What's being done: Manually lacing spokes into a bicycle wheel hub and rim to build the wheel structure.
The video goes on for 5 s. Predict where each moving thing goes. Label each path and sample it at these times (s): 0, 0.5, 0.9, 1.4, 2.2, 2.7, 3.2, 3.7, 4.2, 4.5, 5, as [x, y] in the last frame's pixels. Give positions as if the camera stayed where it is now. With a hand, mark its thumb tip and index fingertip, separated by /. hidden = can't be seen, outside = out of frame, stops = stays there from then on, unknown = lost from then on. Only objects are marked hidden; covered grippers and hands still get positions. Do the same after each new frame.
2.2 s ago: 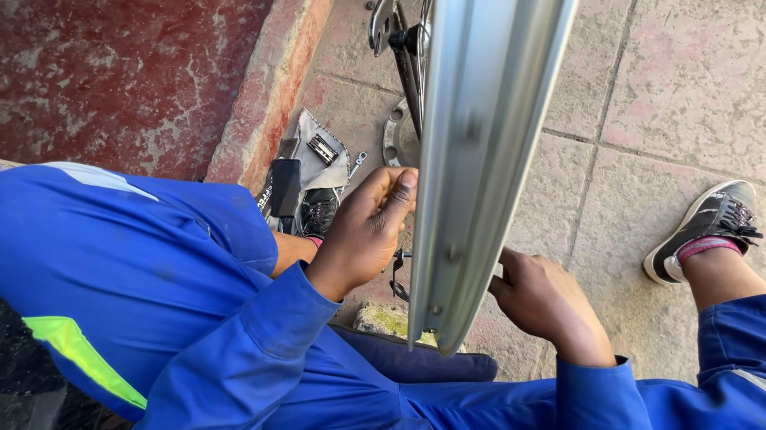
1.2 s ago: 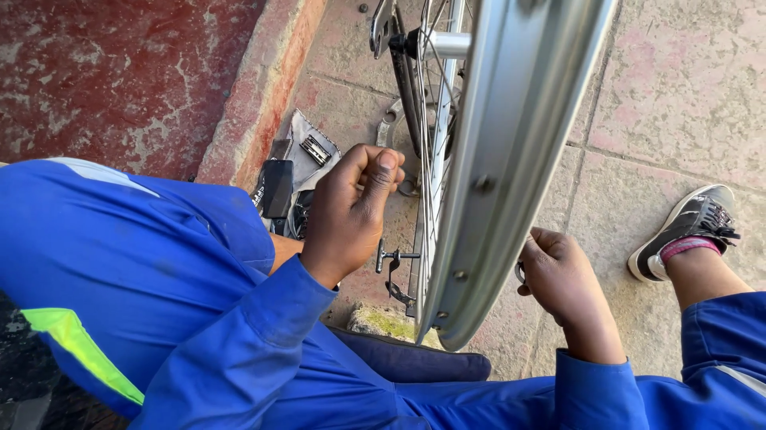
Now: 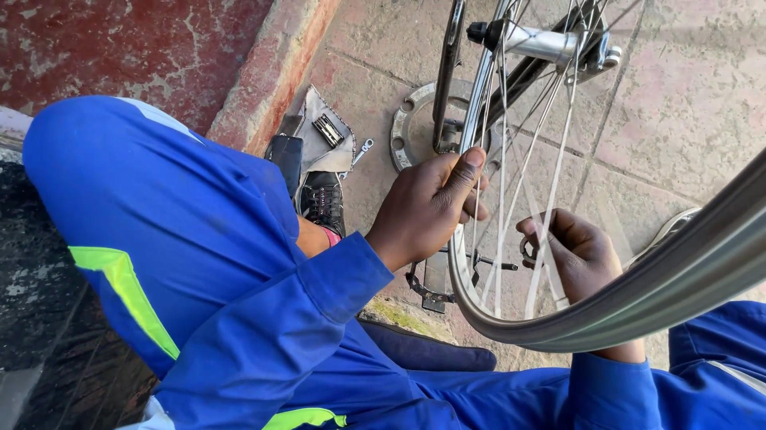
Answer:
round metal spoke wrench: [529, 248] [526, 254] [526, 255] [525, 261] [523, 261] [522, 263] [520, 264] [506, 247] [477, 249] [478, 247] [514, 243]
left hand: [476, 159]/[482, 193] [464, 143]/[472, 186] [469, 149]/[475, 184] [471, 154]/[468, 176] [473, 157]/[467, 178] [472, 159]/[467, 177] [476, 161]/[475, 172] [464, 164]/[465, 174] [464, 197]/[468, 201] [471, 199]/[476, 214] [499, 210]/[508, 201]
right hand: [529, 224]/[523, 231] [523, 228]/[520, 238] [521, 228]/[519, 243] [520, 230]/[514, 246] [514, 236]/[512, 246] [511, 238]/[511, 248] [508, 241]/[509, 250] [508, 239]/[503, 228] [478, 247]/[475, 231] [489, 236]/[488, 227] [522, 225]/[516, 218]

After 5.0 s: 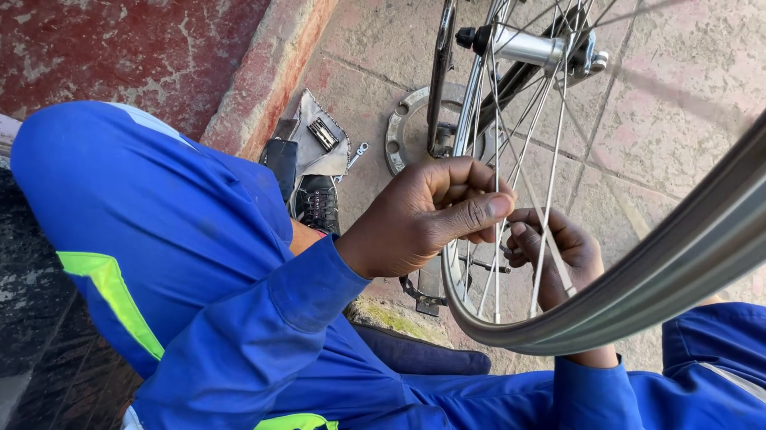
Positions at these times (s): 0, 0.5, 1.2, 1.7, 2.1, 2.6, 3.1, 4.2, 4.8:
round metal spoke wrench: [511, 245] [509, 240] [505, 239] [503, 242] [500, 243] [499, 245] [498, 247] [488, 241] [466, 246]
left hand: [497, 212]/[506, 204] [486, 176]/[500, 107] [472, 169]/[478, 207] [480, 174]/[488, 183] [494, 186]/[504, 175] [494, 179]/[520, 138] [465, 162]/[473, 190] [470, 176]/[466, 176] [475, 179]/[467, 182]
right hand: [519, 227]/[513, 220] [519, 227]/[511, 219] [511, 224]/[509, 221] [513, 230]/[507, 221] [513, 231]/[503, 226] [509, 232]/[502, 228] [508, 230]/[497, 228] [491, 238]/[490, 223] [467, 251]/[466, 231]

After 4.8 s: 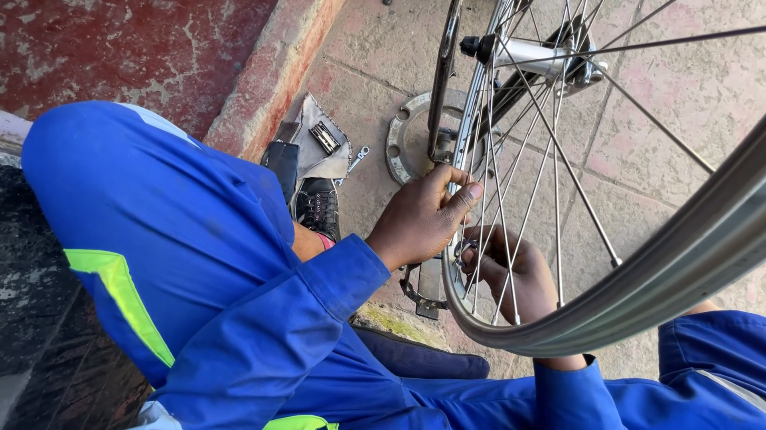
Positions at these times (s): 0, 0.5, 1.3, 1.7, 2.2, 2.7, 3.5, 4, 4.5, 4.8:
right hand: [467, 256]/[466, 236] [468, 248]/[469, 240] [462, 251]/[468, 241] [466, 248]/[475, 237] [472, 251]/[485, 254] [455, 257]/[478, 246] [447, 259]/[470, 247] [447, 263]/[468, 251] stops

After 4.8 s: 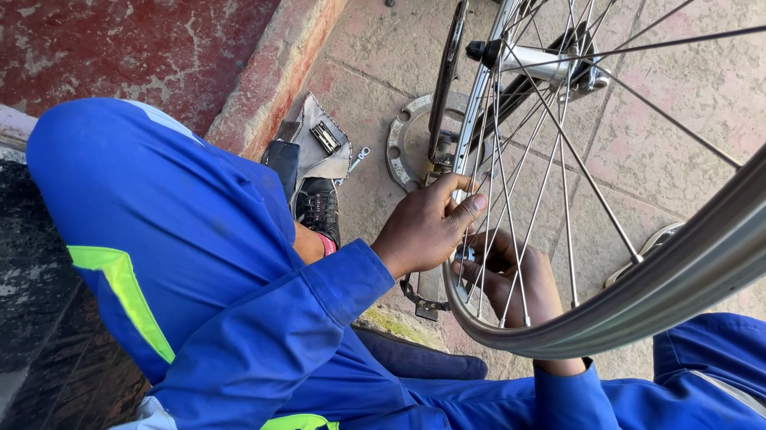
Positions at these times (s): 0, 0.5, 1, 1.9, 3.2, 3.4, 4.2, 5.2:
round metal spoke wrench: [464, 254] [464, 258] [507, 237] [465, 249] [460, 251] stops
left hand: [480, 198]/[473, 192] [481, 201]/[472, 194] [478, 198]/[464, 192] [464, 210]/[471, 216] [468, 212]/[477, 217] [469, 213]/[477, 217] [472, 211]/[476, 219] [471, 213]/[473, 224]
right hand: [450, 267]/[465, 252] [461, 267]/[470, 250] [498, 233]/[511, 220] [470, 248]/[479, 235] [465, 245]/[461, 236] [463, 248]/[462, 239] [469, 261]/[464, 241] [457, 262]/[461, 252]

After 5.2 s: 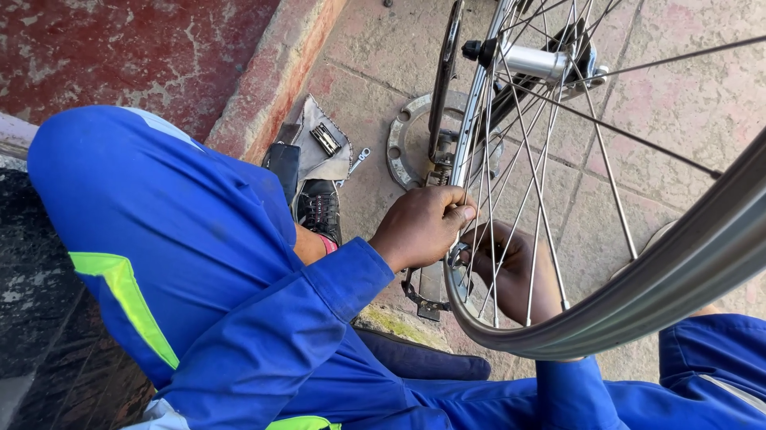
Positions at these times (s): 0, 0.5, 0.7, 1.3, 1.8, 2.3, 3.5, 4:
silver spoked bicycle wheel: [574, 150] [573, 151] [572, 152] [574, 152] [575, 154] [588, 158] [593, 163] [586, 162]
round metal spoke wrench: [458, 254] [496, 253] [501, 249] [489, 259] [499, 250] [505, 254] [535, 239] [570, 197]
left hand: [469, 212]/[472, 223] [462, 211]/[464, 220] [460, 212]/[460, 220] [457, 210]/[457, 213] [461, 215]/[457, 224] [496, 218]/[501, 241] [465, 183]/[462, 206] [454, 202]/[443, 209]
right hand: [456, 260]/[460, 251] [494, 252]/[494, 243] [496, 243]/[502, 239] [482, 251]/[490, 245] [494, 241]/[505, 236] [509, 249]/[517, 238] [534, 229]/[542, 224] [567, 185]/[588, 175]

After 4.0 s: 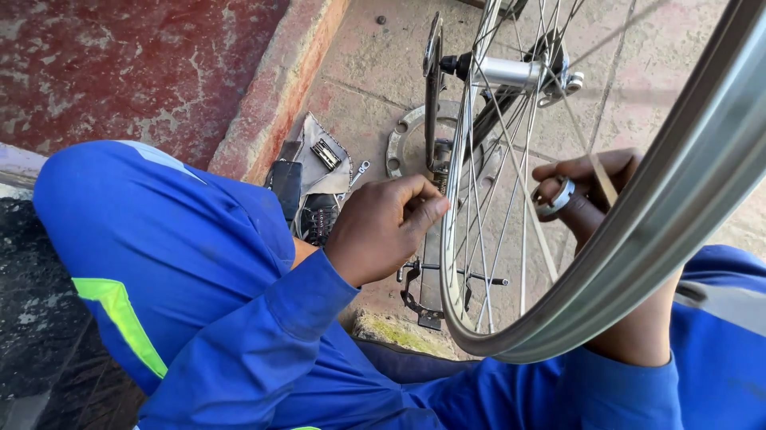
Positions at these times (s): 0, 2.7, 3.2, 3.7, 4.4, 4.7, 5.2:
silver spoked bicycle wheel: [557, 161] [574, 163] [574, 163] [574, 163] [546, 161] [534, 161] [571, 166]
round metal spoke wrench: [554, 196] [636, 248] [639, 220] [644, 213] [573, 237] [552, 243] [549, 244]
left hand: [442, 205]/[433, 212] outside unknown
right hand: [549, 184]/[571, 173] [643, 238]/[658, 223] [640, 214]/[652, 196] [630, 203]/[618, 190] [534, 228]/[534, 232] [542, 231]/[538, 234] [541, 230]/[537, 232]

